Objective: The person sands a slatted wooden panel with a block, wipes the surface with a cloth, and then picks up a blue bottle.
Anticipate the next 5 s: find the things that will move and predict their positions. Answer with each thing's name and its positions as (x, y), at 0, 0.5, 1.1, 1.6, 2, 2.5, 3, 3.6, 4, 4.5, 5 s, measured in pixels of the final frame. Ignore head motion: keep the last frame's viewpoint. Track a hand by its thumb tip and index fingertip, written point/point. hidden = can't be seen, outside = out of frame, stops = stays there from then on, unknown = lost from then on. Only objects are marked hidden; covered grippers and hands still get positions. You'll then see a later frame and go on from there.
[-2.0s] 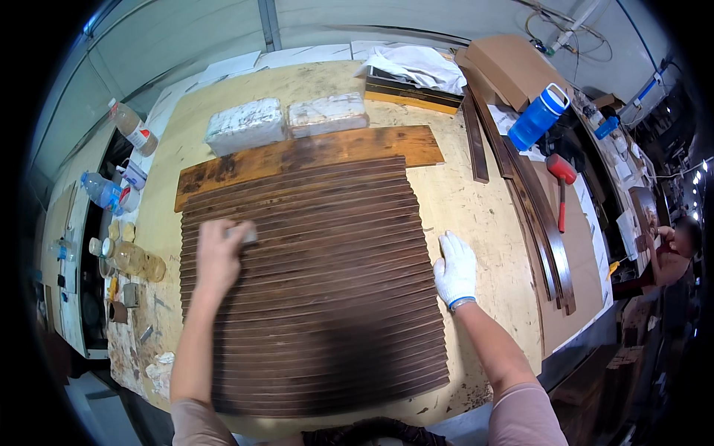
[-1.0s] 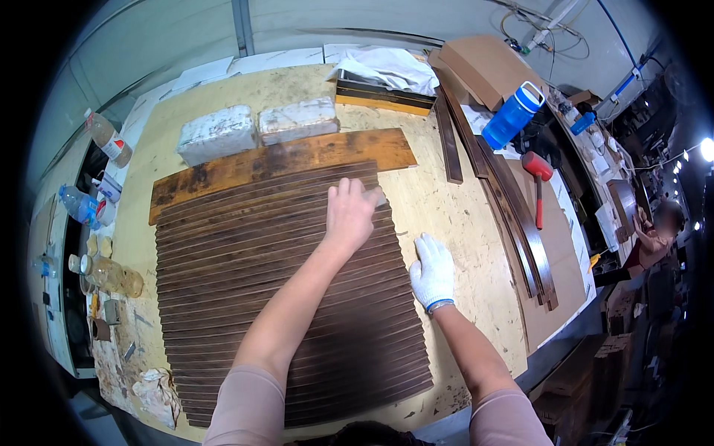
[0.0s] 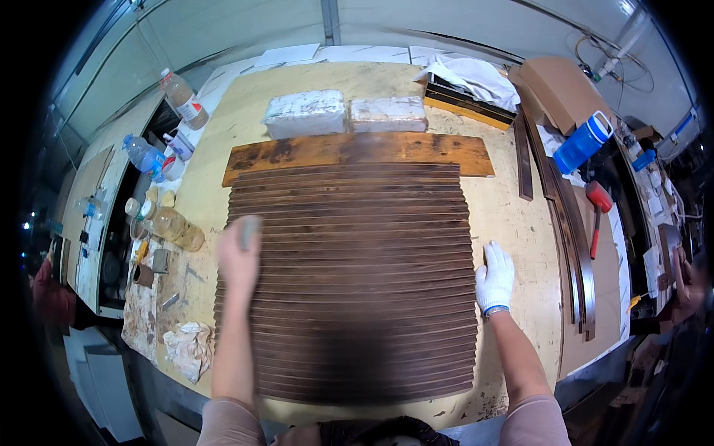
small grey sanding block: (250, 230) (215, 237) (216, 238) (207, 266) (263, 254) (352, 248) (297, 249) (309, 246) (362, 259) (452, 269) (206, 265)
left hand: (260, 236)/(249, 219) (225, 242)/(214, 228) (227, 242)/(212, 227) (223, 268)/(215, 254) (261, 265)/(257, 245) (342, 261)/(352, 236) (284, 253)/(299, 242) (297, 258)/(313, 242) (345, 262)/(359, 241) (438, 279)/(453, 262) (210, 274)/(211, 254)
right hand: (483, 267)/(489, 247) (485, 269)/(489, 247) (485, 266)/(490, 245) (485, 264)/(489, 244) (485, 281)/(491, 258) (481, 306)/(487, 281) stops

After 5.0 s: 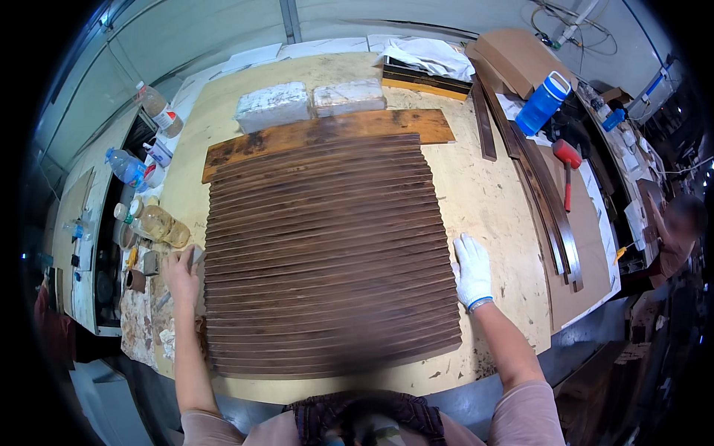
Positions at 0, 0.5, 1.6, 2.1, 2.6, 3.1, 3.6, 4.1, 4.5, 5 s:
small grey sanding block: (195, 256) (260, 253) (316, 252) (278, 275) (236, 274) (338, 271) (452, 239) (446, 242) (382, 265) (271, 295)
left hand: (200, 265)/(199, 245) (250, 265)/(259, 248) (305, 263)/(314, 245) (260, 285)/(263, 265) (223, 284)/(223, 264) (327, 283)/(339, 263) (436, 248)/(452, 237) (432, 246)/(449, 234) (361, 274)/(385, 259) (260, 308)/(265, 291)

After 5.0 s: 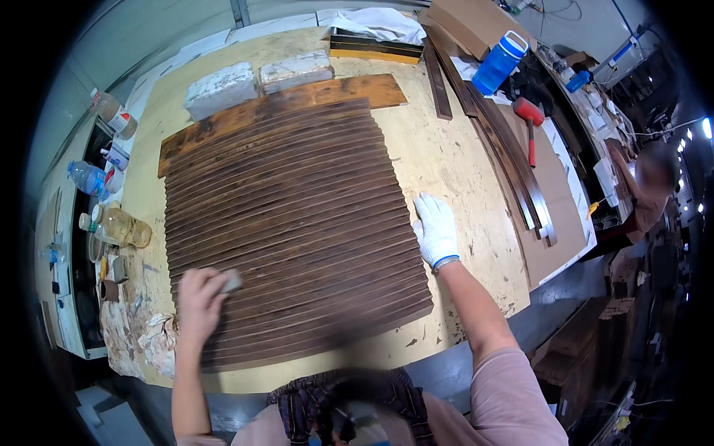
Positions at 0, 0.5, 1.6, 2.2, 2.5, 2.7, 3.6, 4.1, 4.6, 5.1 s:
small grey sanding block: (231, 281) (414, 226) (231, 278) (359, 246) (341, 241) (375, 244) (178, 306) (345, 275) (396, 254) (336, 270)
left hand: (222, 296)/(224, 278) (398, 234)/(415, 222) (232, 291)/(226, 267) (350, 265)/(350, 237) (343, 258)/(340, 232) (366, 261)/(369, 234) (184, 315)/(176, 294) (333, 293)/(336, 269) (387, 271)/(392, 250) (349, 283)/(342, 261)
right hand: (418, 222)/(419, 199) (416, 223)/(416, 202) (416, 221)/(415, 200) (406, 320)/(422, 261) (402, 323)/(416, 263) (404, 326)/(416, 264) (402, 323)/(416, 266) (403, 321)/(417, 263) (401, 320)/(418, 262) (398, 297)/(413, 241)

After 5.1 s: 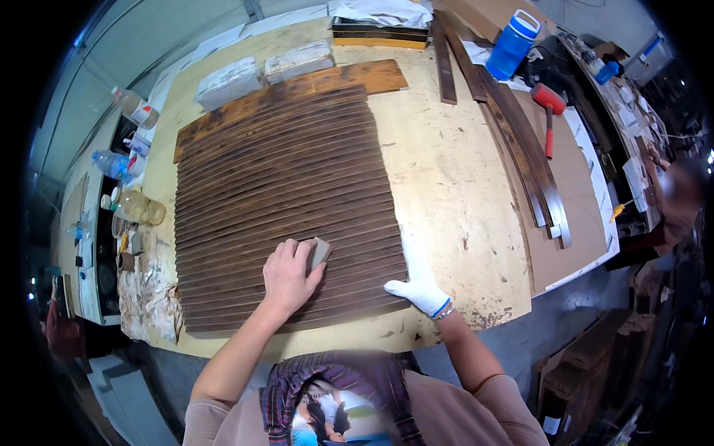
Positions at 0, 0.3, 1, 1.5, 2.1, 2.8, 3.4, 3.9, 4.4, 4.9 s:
small grey sanding block: (319, 252) (343, 251) (222, 276) (194, 285) (307, 263) (390, 259) (337, 284) (177, 305) (166, 296) (161, 293)
left hand: (332, 265)/(325, 243) (344, 267)/(336, 245) (226, 283)/(215, 269) (204, 291)/(191, 281) (323, 281)/(313, 256) (367, 269)/(386, 252) (317, 283)/(337, 272) (174, 313)/(176, 296) (167, 300)/(167, 286) (168, 297)/(166, 280)
right hand: (382, 286)/(405, 229) (391, 280)/(406, 232) (395, 274)/(409, 230) (398, 306)/(415, 245) (389, 312)/(405, 253) (384, 311)/(408, 257) (385, 310)/(408, 257) (390, 305)/(410, 254) (403, 309)/(427, 291) (342, 323)/(351, 327)

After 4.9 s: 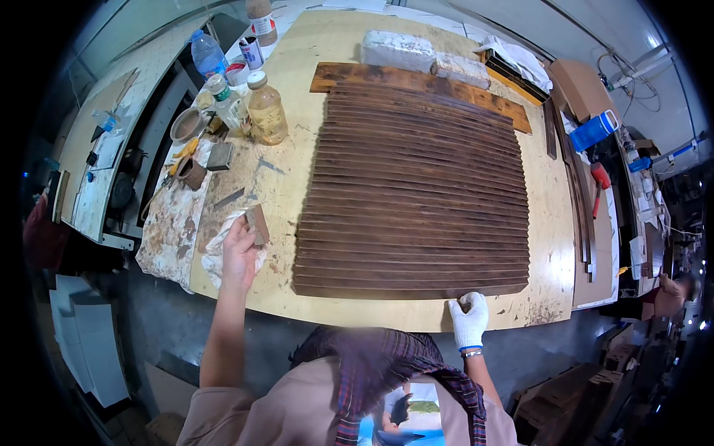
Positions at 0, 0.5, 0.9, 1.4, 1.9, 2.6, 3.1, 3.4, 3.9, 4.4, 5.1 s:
small grey sanding block: (257, 225) (289, 230) (294, 216) (300, 187) (319, 168) (187, 216) (186, 224) (193, 227) (195, 218) stops
stained white cloth: (226, 250) (226, 250) (226, 250) (226, 250) (226, 250) (226, 250) (226, 250) (226, 250) (240, 250) (413, 238) (419, 252)
left hand: (259, 233)/(258, 212) (297, 243)/(293, 223) (300, 229)/(295, 209) (301, 198)/(296, 180) (315, 178)/(311, 161) (194, 224)/(185, 223) (192, 231)/(183, 231) (196, 233)/(190, 229) (228, 254)/(226, 232) (368, 275)/(375, 243) (320, 291)/(295, 248)
right hand: (452, 302)/(464, 305) (453, 298)/(463, 305) (452, 299)/(462, 306) (452, 301)/(461, 307) (451, 304)/(460, 310) (454, 306)/(462, 312) (456, 304)/(465, 310) (452, 304)/(460, 310) (447, 303)/(456, 310) (436, 237)/(421, 226) (421, 269)/(423, 263)

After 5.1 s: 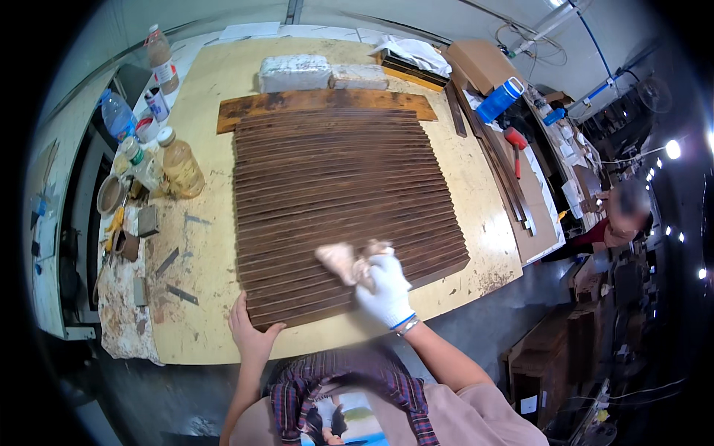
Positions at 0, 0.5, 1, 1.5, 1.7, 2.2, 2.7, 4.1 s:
stained white cloth: (355, 263) (435, 249) (433, 246) (408, 253) (443, 238) (399, 274) (416, 264) (456, 248)
left hand: (277, 327)/(241, 293) (283, 320)/(245, 289) (276, 320)/(239, 290) (266, 324)/(233, 292) (265, 323)/(234, 291) (367, 310)/(358, 262) (383, 274)/(398, 265) (434, 256)/(438, 252)
right hand: (362, 278)/(362, 272) (422, 268)/(423, 260) (425, 263)/(411, 245) (414, 271)/(405, 265) (447, 255)/(440, 240) (438, 263)/(464, 226) (433, 270)/(452, 234) (434, 259)/(443, 236)

